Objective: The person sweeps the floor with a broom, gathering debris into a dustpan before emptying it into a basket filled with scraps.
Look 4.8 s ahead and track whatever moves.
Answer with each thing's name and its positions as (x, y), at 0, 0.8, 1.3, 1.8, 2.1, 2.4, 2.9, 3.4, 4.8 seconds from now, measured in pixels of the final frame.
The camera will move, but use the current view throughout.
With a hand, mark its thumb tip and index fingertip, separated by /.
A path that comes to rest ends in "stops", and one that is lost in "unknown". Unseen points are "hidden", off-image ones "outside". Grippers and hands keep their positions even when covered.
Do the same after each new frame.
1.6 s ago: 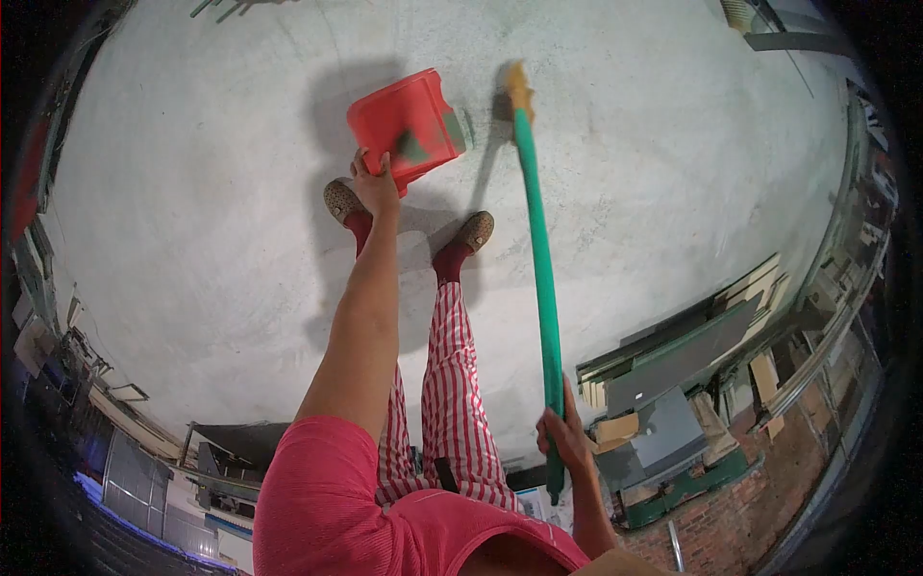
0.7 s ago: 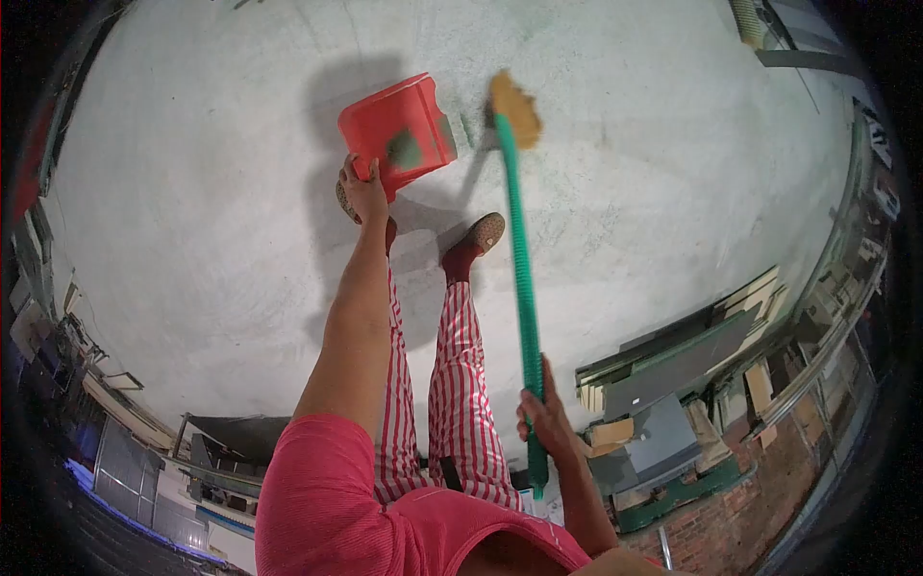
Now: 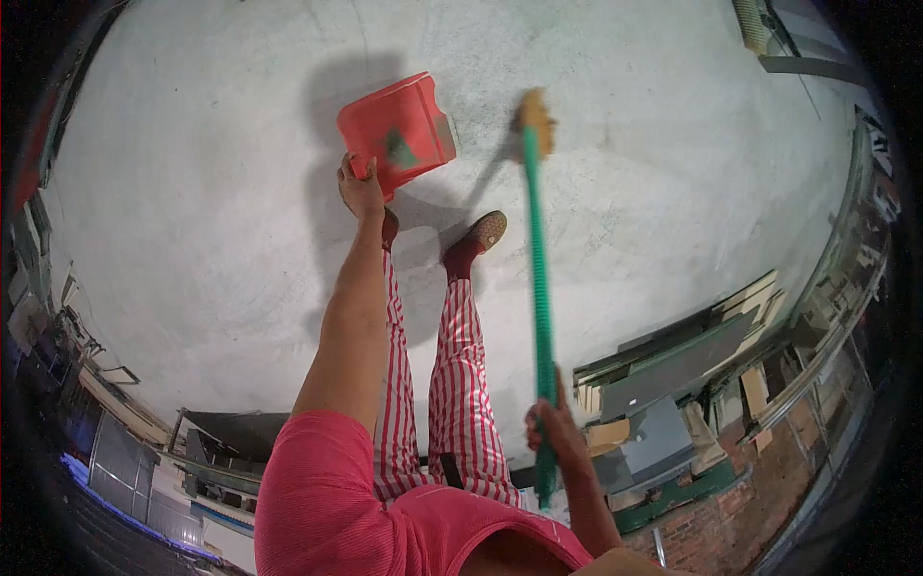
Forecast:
red plastic dustpan: (395, 131) (327, 161) hidden hidden hidden hidden hidden hidden hidden
broom with green handle and yellow bristles: (541, 274) (665, 418) (788, 286) hidden hidden hidden hidden (692, 446) (744, 430)
left hand: (373, 159)/(353, 154) (246, 208)/(225, 221) unknown
right hand: (540, 405)/(558, 374) (621, 523)/(623, 508) (680, 560)/(683, 528) unknown

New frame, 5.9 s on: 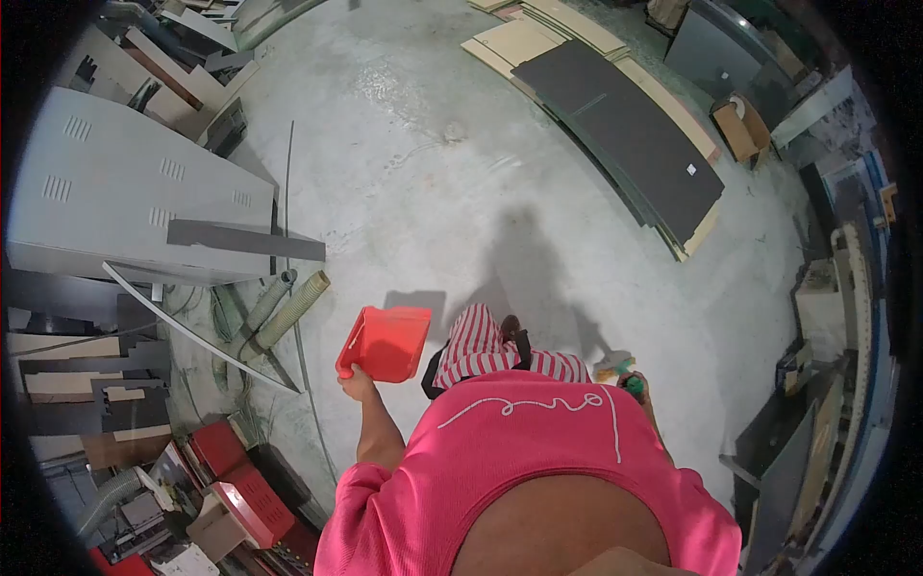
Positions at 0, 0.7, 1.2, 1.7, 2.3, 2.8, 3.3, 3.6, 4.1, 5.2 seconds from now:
red plastic dustpan: (385, 343) (376, 269) (338, 230) (425, 342) (486, 395) (506, 453) (546, 483) (575, 470) (578, 448) (641, 476)
broom with green handle and yellow bristles: (625, 376) (572, 248) (517, 148) (473, 116) (438, 165) (363, 303) (379, 469) (415, 520) (493, 555) (593, 575)
left hand: (355, 364)/(344, 374) (350, 288)/(337, 302) (326, 267)/(324, 278) (432, 373)/(439, 390) (527, 413)/(540, 416) (540, 461)/(556, 459) (574, 472)/(589, 461) (594, 456)/(606, 439) (583, 428)/(582, 411) (641, 467)/(636, 454)
right hand: (635, 369)/(632, 372) (602, 230)/(599, 238) (534, 135)/(529, 142) (488, 108)/(494, 114) (451, 144)/(463, 146) (357, 298)/(367, 297) (355, 466)/(359, 459) (392, 522)/(391, 515) (475, 566)/(468, 562) outside

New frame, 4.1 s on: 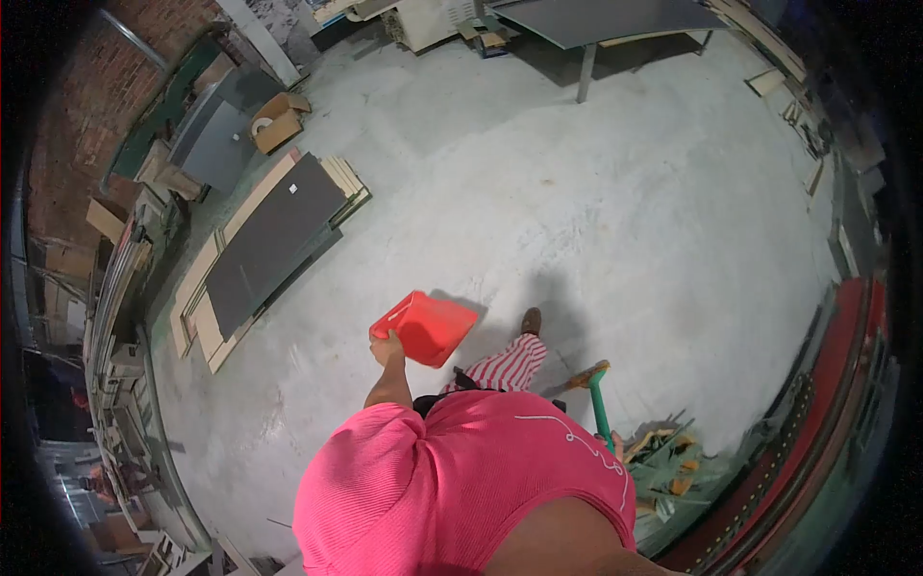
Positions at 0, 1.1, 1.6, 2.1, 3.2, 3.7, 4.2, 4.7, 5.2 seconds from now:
red plastic dustpan: (427, 327) (481, 233) (517, 205) (582, 168) (656, 74) (692, 73) (728, 68) (750, 74) (785, 110)
broom with green handle and yellow bristles: (598, 408) (663, 246) (689, 226) (724, 226) (758, 140) (784, 122) (792, 125) (773, 120) (824, 161)
left hand: (392, 330)/(375, 333) (456, 243)/(437, 255) (496, 217)/(479, 228) (559, 167)/(542, 172) (645, 62)/(634, 62) (684, 59)/(676, 60) (717, 51)/(711, 48) (743, 58)/(739, 56) (781, 91)/(778, 90)
right hand: (615, 430)/(606, 440) (681, 237)/(678, 245) (707, 220)/(703, 225) (741, 225)/(737, 225) (766, 146)/(763, 144) (791, 128)/(788, 126) (788, 122)/(785, 121) (767, 112)/(764, 110) (816, 150)/(814, 147)

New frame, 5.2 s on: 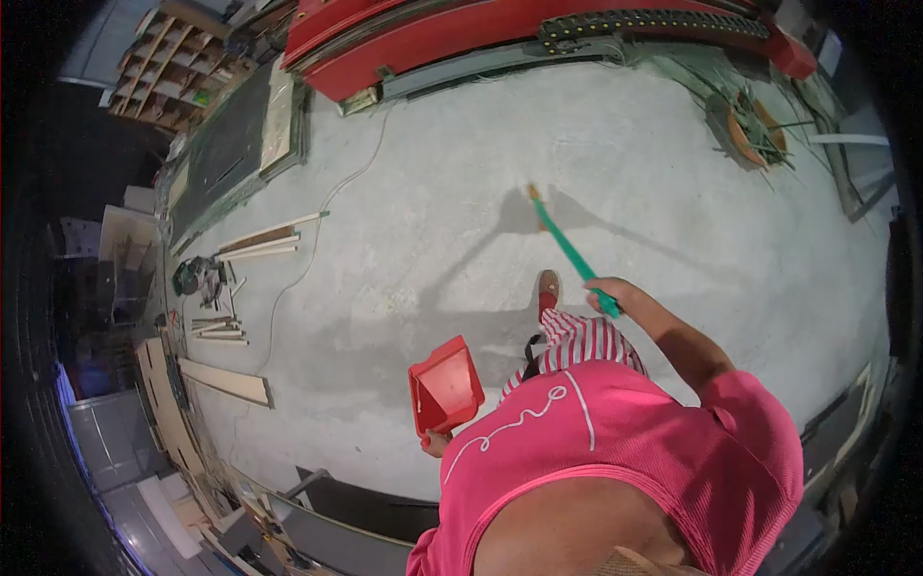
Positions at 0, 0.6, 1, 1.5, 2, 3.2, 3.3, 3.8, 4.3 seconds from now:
red plastic dustpan: (446, 389) (438, 261) (409, 177) (371, 95) (389, 122) (415, 75) (416, 71) (426, 54) (426, 77)
broom with green handle and yellow bristles: (567, 248) (586, 129) (635, 90) (439, 30) (448, 24) (508, 14) (517, 8) (568, 2) (505, 23)
left hand: (426, 428)/(428, 434) (404, 297)/(405, 310) (380, 195)/(375, 207) (341, 113)/(340, 120) (353, 131)/(350, 139) (381, 79)/(374, 84) (382, 74)/(375, 79) (390, 60)/(384, 65) (390, 81)/(381, 83)
right hand: (587, 286)/(596, 296) (618, 154)/(615, 156) (634, 105)/(635, 112) (462, 39)/(466, 42) (460, 32)/(463, 37) (525, 23)/(527, 28) (534, 18)/(534, 23) (569, 15)/(570, 20) (527, 34)/(527, 39)

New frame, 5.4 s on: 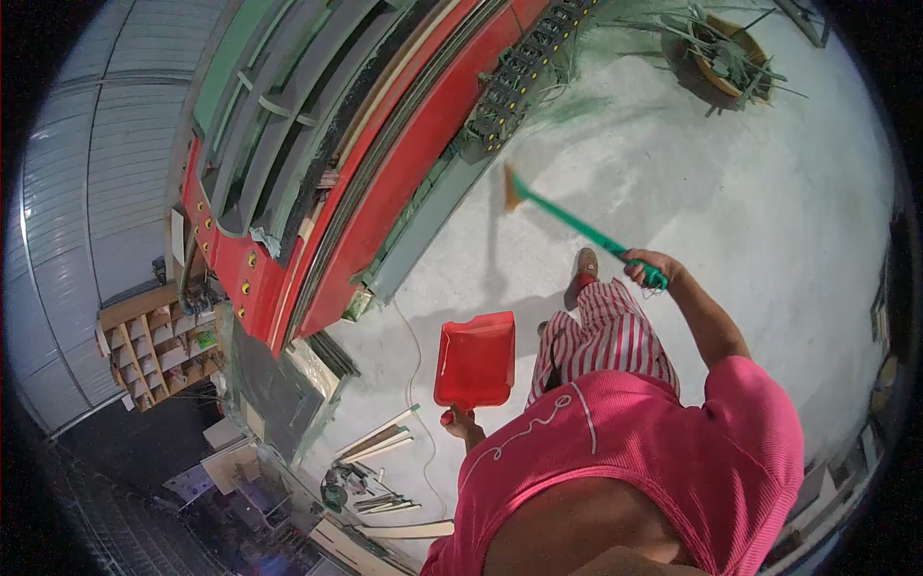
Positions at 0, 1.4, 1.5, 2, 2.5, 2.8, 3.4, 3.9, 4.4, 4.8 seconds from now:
red plastic dustpan: (475, 361) (476, 326) (477, 318) (485, 294) (484, 230) (488, 173) (479, 162) (476, 136) (480, 145) (489, 161)
broom with green handle and yellow bristles: (577, 225) (639, 182) (613, 218) (605, 162) (634, 128) (619, 131) (661, 67) (642, 53) (630, 53) (625, 53)
left hand: (453, 403)/(450, 412) (448, 370)/(446, 377) (447, 360)/(443, 368) (449, 331)/(441, 338) (444, 264)/(436, 271) (442, 195)/(434, 200) (436, 183)/(427, 193) (439, 159)/(431, 172) (442, 165)/(433, 177) (441, 181)/(436, 190)
right hand: (626, 253)/(630, 260) (664, 232)/(664, 237) (651, 250)/(651, 254) (623, 184)/(627, 194) (658, 163)/(660, 174) (654, 153)/(654, 162) (687, 101)/(688, 110) (663, 83)/(665, 89) (649, 81)/(649, 88) (646, 77)/(643, 87)

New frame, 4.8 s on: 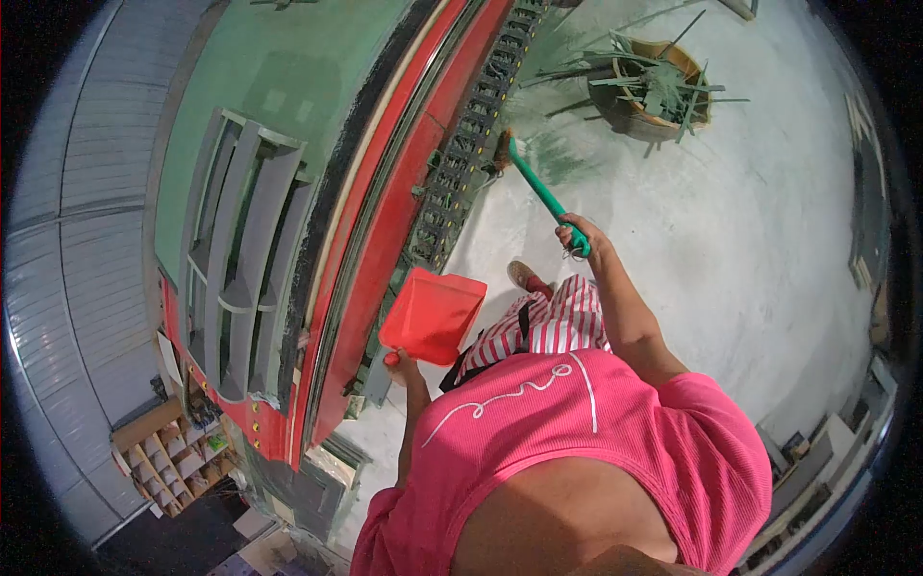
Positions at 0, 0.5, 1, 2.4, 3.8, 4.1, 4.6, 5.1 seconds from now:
red plastic dustpan: (433, 315) (452, 317) (483, 339) (509, 347) (516, 319) (511, 311) (512, 325) (523, 306)
broom with green handle and yellow bristles: (541, 192) (610, 218) (611, 237) (692, 245) (731, 305) (742, 275) (752, 308) (739, 365)
left hand: (396, 348)/(394, 354) (429, 357)/(426, 361) (467, 383)/(468, 386) (493, 383)/(491, 389) (493, 357)/(488, 366) (486, 352)/(481, 357) (485, 358)/(483, 363) (492, 345)/(487, 352)
right hand: (564, 217)/(563, 226) (645, 259)/(646, 261) (654, 251)/(655, 255) (728, 280)/(723, 273) (763, 327)/(759, 323) (768, 312)/(764, 306) (754, 360)/(752, 356) (748, 352)/(749, 359)

